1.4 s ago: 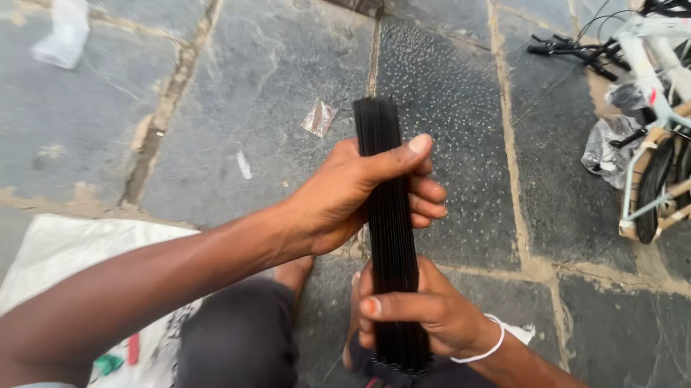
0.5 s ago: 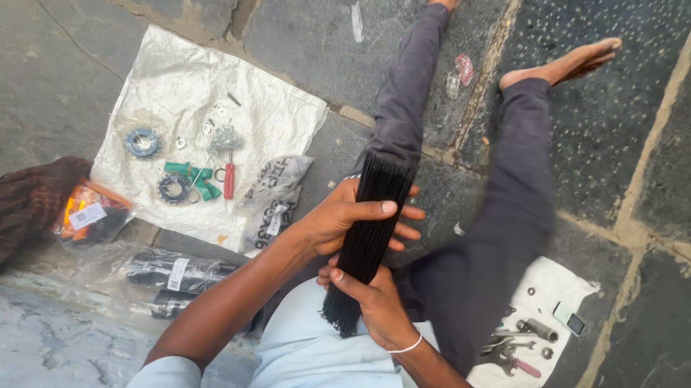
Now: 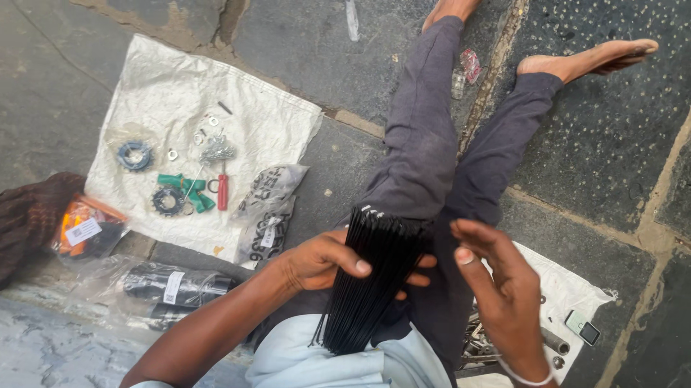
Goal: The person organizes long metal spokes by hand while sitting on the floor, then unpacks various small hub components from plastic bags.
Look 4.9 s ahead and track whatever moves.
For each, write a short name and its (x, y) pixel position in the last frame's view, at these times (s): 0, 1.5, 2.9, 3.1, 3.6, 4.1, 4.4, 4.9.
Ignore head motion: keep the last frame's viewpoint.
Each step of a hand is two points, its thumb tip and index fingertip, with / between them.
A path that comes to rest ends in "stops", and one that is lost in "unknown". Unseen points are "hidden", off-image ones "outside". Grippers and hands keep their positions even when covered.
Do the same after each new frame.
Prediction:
bundle of black metal spokes: (369, 280) (383, 283) stops
left hand: (364, 268)/(415, 240) (368, 247)/(397, 260) (377, 250)/(402, 252) (373, 247)/(395, 257) (369, 256)/(405, 253) (362, 250)/(396, 246) (360, 248)/(394, 246) (363, 242)/(395, 248)
right hand: (454, 255)/(454, 226) (396, 230)/(384, 208) (403, 195)/(394, 175) (409, 209)/(383, 174) (413, 207)/(397, 183) (412, 193)/(404, 161) (414, 222)/(438, 216) (420, 225)/(419, 222)

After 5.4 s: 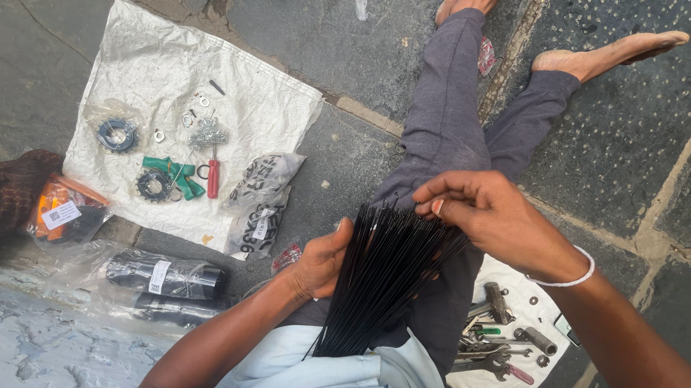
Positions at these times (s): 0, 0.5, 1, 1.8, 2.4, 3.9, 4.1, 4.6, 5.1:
bundle of black metal spokes: (380, 280) (379, 280) (379, 279) (380, 276) (382, 276) (369, 264) (369, 267) (364, 292) (379, 283)
single black metal spoke: hidden hidden hidden hidden (472, 198) (405, 296) (400, 281) hidden hidden
left hand: (345, 220)/(390, 244) (348, 224)/(390, 245) (357, 240)/(397, 238) (387, 240)/(417, 240) (389, 242)/(417, 240) (402, 241)/(405, 212) (396, 232)/(404, 220) (402, 261)/(408, 237) (378, 252)/(419, 245)
right hand: (431, 208)/(417, 203) (420, 213)/(423, 220) (416, 208)/(413, 199) (495, 109)/(480, 113) (401, 195)/(398, 190) (365, 331)/(351, 309) (365, 345)/(376, 329) (393, 248)/(386, 201) (409, 231)/(387, 213)

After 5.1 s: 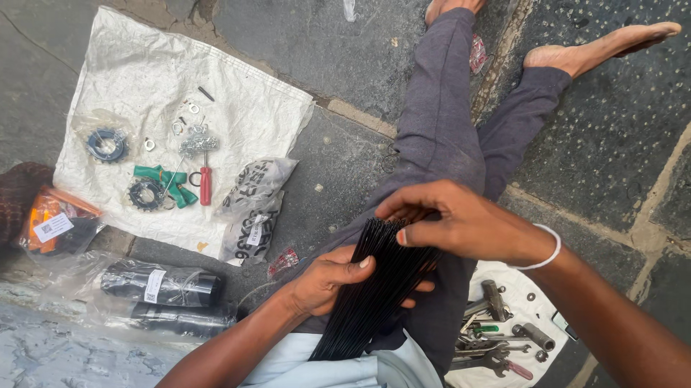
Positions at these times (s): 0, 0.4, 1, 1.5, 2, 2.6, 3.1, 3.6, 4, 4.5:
single black metal spoke: hidden hidden hidden hidden hidden hidden (588, 146) (468, 208) (470, 207) (477, 206)
left hand: (371, 257)/(413, 247) (384, 275)/(419, 247) (389, 260)/(418, 246) (378, 254)/(412, 246) (395, 277)/(417, 245) (375, 244)/(415, 235) (371, 242)/(420, 240) (367, 248)/(416, 237) (388, 252)/(418, 233) (376, 238)/(414, 222)
right hand: (401, 235)/(380, 217) (389, 233)/(386, 228) (395, 217)/(399, 226) (394, 216)/(397, 218) (397, 210)/(401, 215) (395, 190)/(384, 189) (574, 38)/(549, 30) (396, 220)/(403, 218) (406, 191)/(407, 197) (410, 198)/(405, 194)

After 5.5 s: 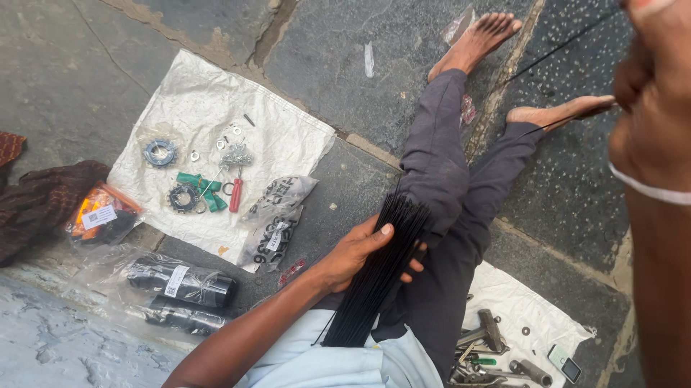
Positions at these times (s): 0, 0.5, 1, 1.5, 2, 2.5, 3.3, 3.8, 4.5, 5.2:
bundle of black metal spokes: (377, 269) (373, 272) (378, 267) (382, 294) (379, 294) (376, 294) (372, 277) stops
single black metal spoke: (572, 116) (420, 303) hidden hidden hidden hidden hidden hidden hidden hidden
left hand: (388, 224)/(411, 219) (401, 245)/(408, 219) (401, 264)/(406, 243) (393, 283)/(418, 266) (382, 267)/(406, 280) (380, 285)/(382, 281) (383, 263)/(385, 253) (359, 239)/(369, 249) (367, 243)/(375, 254) (375, 271)/(380, 261)
right hand: (520, 87)/(517, 92) (356, 363)/(358, 324) (351, 353)/(336, 331) (418, 264)/(425, 249) (422, 269)/(429, 252) (408, 276)/(398, 270) (415, 253)/(403, 245) (419, 256)/(408, 260) (406, 255)/(399, 251) (416, 266)/(403, 255)

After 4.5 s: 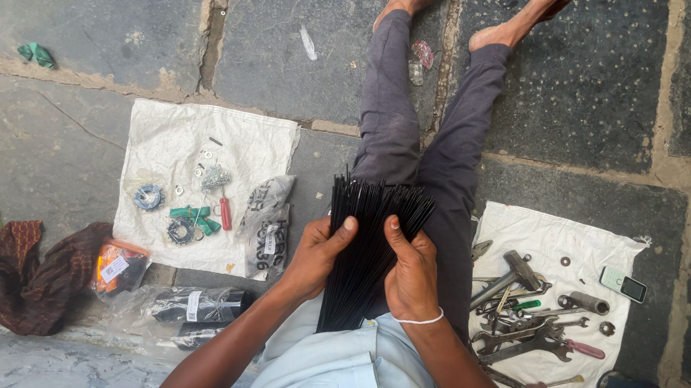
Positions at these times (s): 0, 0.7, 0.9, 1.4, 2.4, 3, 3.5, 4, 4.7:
bundle of black metal spokes: (365, 251) (367, 252) (369, 252) (368, 253) (362, 251) (350, 237) (379, 186) (398, 203) (494, 176)
left hand: (352, 221)/(367, 229) (367, 245)/(372, 234) (355, 236)/(367, 235) (356, 242)/(368, 234) (384, 262)/(383, 233) (394, 223)/(386, 217) (405, 191)/(387, 155) (433, 218)/(411, 208) (281, 82)/(284, 83)
right hand: (393, 220)/(387, 219) (404, 227)/(389, 221) (411, 226)/(390, 227) (386, 227)/(383, 221) (376, 219)/(370, 232) (408, 198)/(387, 165) (379, 229)/(394, 235) (362, 259)/(373, 256) (458, 214)/(465, 230)

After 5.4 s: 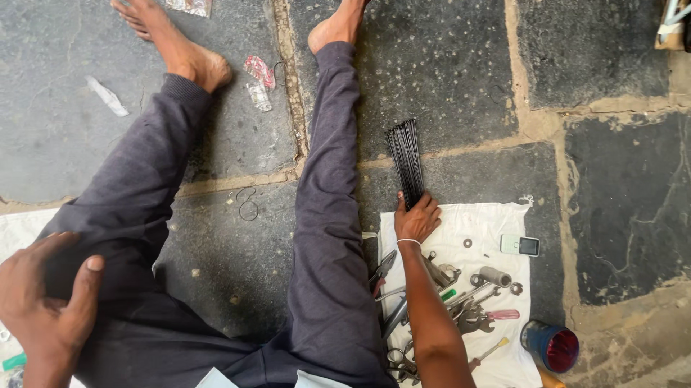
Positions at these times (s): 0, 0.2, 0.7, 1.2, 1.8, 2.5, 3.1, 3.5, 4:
printed plastic bag of hub parts: (124, 347) (124, 347) (124, 347) (124, 347) (123, 335) outside (234, 262) (243, 283) (225, 270)
left hand: (90, 270)/(73, 260) (97, 264)/(76, 256) (31, 254)/(1, 241) outside/(36, 385) (180, 319)/(175, 313) (112, 258)/(130, 255) (242, 217)/(252, 223) (247, 213)/(255, 215) (247, 208)/(257, 208)
right hand: (398, 186)/(428, 186) (387, 186)/(431, 182) (366, 211)/(390, 193) (402, 189)/(413, 178) (382, 250)/(386, 238) (194, 317)/(202, 253) (260, 260)/(266, 241) (256, 264)/(264, 248) (255, 237)/(255, 213)

